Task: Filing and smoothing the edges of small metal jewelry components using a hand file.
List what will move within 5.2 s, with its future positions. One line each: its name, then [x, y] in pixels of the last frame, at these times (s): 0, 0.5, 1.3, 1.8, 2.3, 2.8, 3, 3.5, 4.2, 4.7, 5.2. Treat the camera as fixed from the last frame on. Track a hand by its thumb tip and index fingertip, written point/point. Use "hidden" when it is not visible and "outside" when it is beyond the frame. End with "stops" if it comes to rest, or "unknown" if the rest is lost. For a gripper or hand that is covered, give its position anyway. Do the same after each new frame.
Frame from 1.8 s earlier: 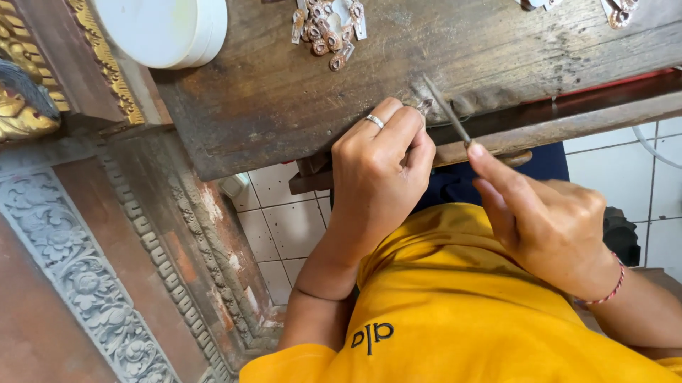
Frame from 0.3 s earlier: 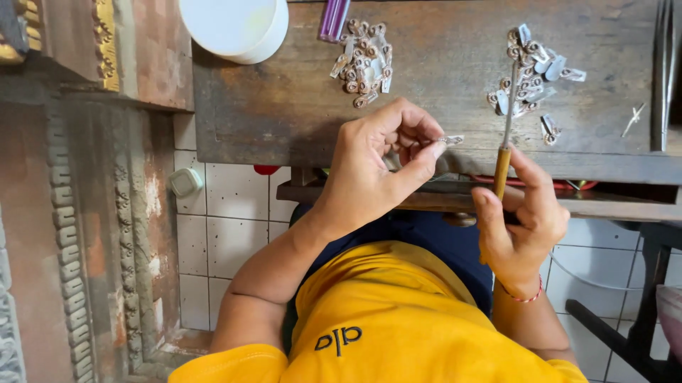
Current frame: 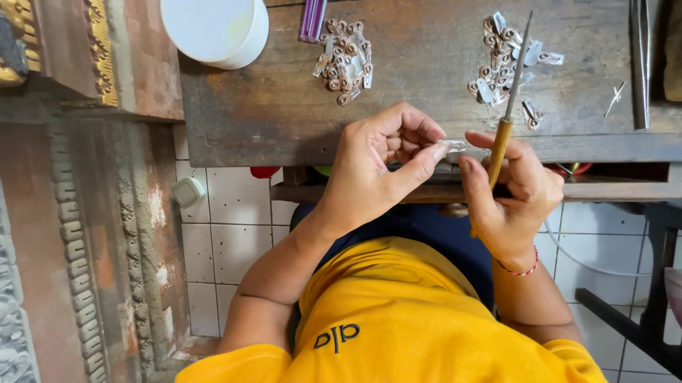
hand file with wooden handle: [504, 124] [498, 134] [480, 134] [570, 93] [597, 83] [474, 168] [470, 161] [448, 145] [429, 174] [436, 199] [422, 184]
small metal jewelry piece: [453, 146] [453, 156] [437, 153] [354, 76] hidden hidden hidden hidden hidden hidden hidden
small metal jewelry piece: [532, 112] [532, 112] [532, 112] [532, 112] [543, 111] [437, 180] [430, 184] [414, 183] [401, 150] [404, 148] [408, 142]
left hand: [443, 151]/[441, 144] [442, 155]/[443, 147] [425, 147]/[432, 139] [350, 85]/[341, 81] [448, 184]/[448, 175] [428, 183]/[437, 172] [415, 186]/[423, 178] [408, 186]/[412, 175] [394, 154]/[398, 152] [393, 154]/[393, 171] [389, 154]/[388, 174]
right hand: [468, 154]/[472, 144] [462, 163]/[470, 160] [453, 165]/[459, 157] [539, 124]/[550, 116] [548, 116]/[552, 123] [446, 183]/[446, 178] [439, 184]/[444, 174] [426, 178]/[425, 174] [436, 200]/[432, 180] [443, 225]/[439, 203] [431, 208]/[426, 191]

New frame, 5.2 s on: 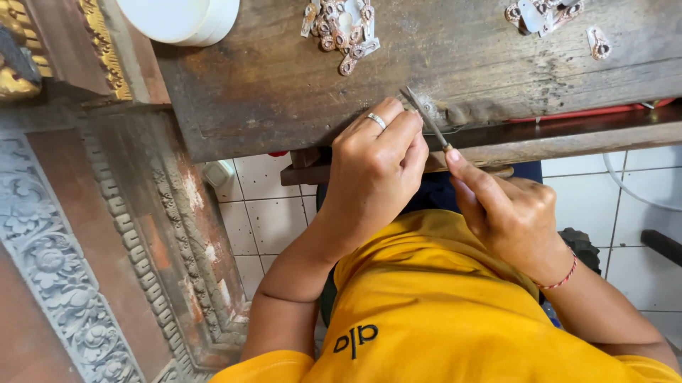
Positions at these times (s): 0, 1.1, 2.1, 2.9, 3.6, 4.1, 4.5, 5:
hand file with wooden handle: [449, 150] [443, 140] [458, 171] [455, 172] [439, 141] [445, 154] [453, 174] [444, 145]
left hand: [401, 125]/[401, 151] [408, 119]/[398, 146] [405, 118]/[408, 140] [407, 117]/[412, 136] [408, 116]/[399, 144] stops
right hand: [461, 177]/[454, 158] [460, 179]/[447, 151] [474, 206]/[463, 175] [466, 205]/[462, 176] [452, 177]/[448, 149] [462, 191]/[449, 160] [469, 206]/[457, 174] [460, 185]/[450, 154]

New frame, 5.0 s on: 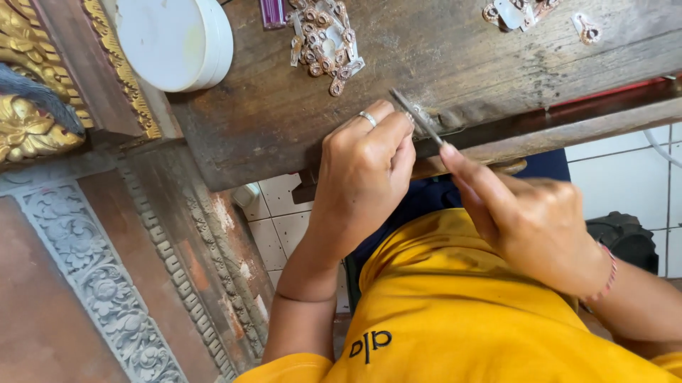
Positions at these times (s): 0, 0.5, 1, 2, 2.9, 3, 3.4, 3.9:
hand file with wooden handle: [443, 146] outside [486, 53] [450, 133] [461, 158] [461, 165] [452, 163] [462, 151]
small metal jewelry piece with copper coil: [586, 29] [583, 13] [444, 123] [399, 128] [410, 114] [413, 112] [423, 112] [423, 116]
left hand: [394, 128]/[389, 154] [331, 79]/[320, 29] [434, 139]/[437, 121] [396, 123]/[397, 131] [399, 129]/[399, 151] [401, 131]/[399, 153] [404, 132]/[398, 154] [405, 132]/[403, 151]
right hand: [465, 184]/[450, 154] [591, 23]/[632, 28] [473, 102]/[487, 110] [469, 163]/[455, 135] [478, 191]/[465, 163] [477, 197]/[466, 170] [471, 193]/[454, 166] [478, 187]/[470, 157]

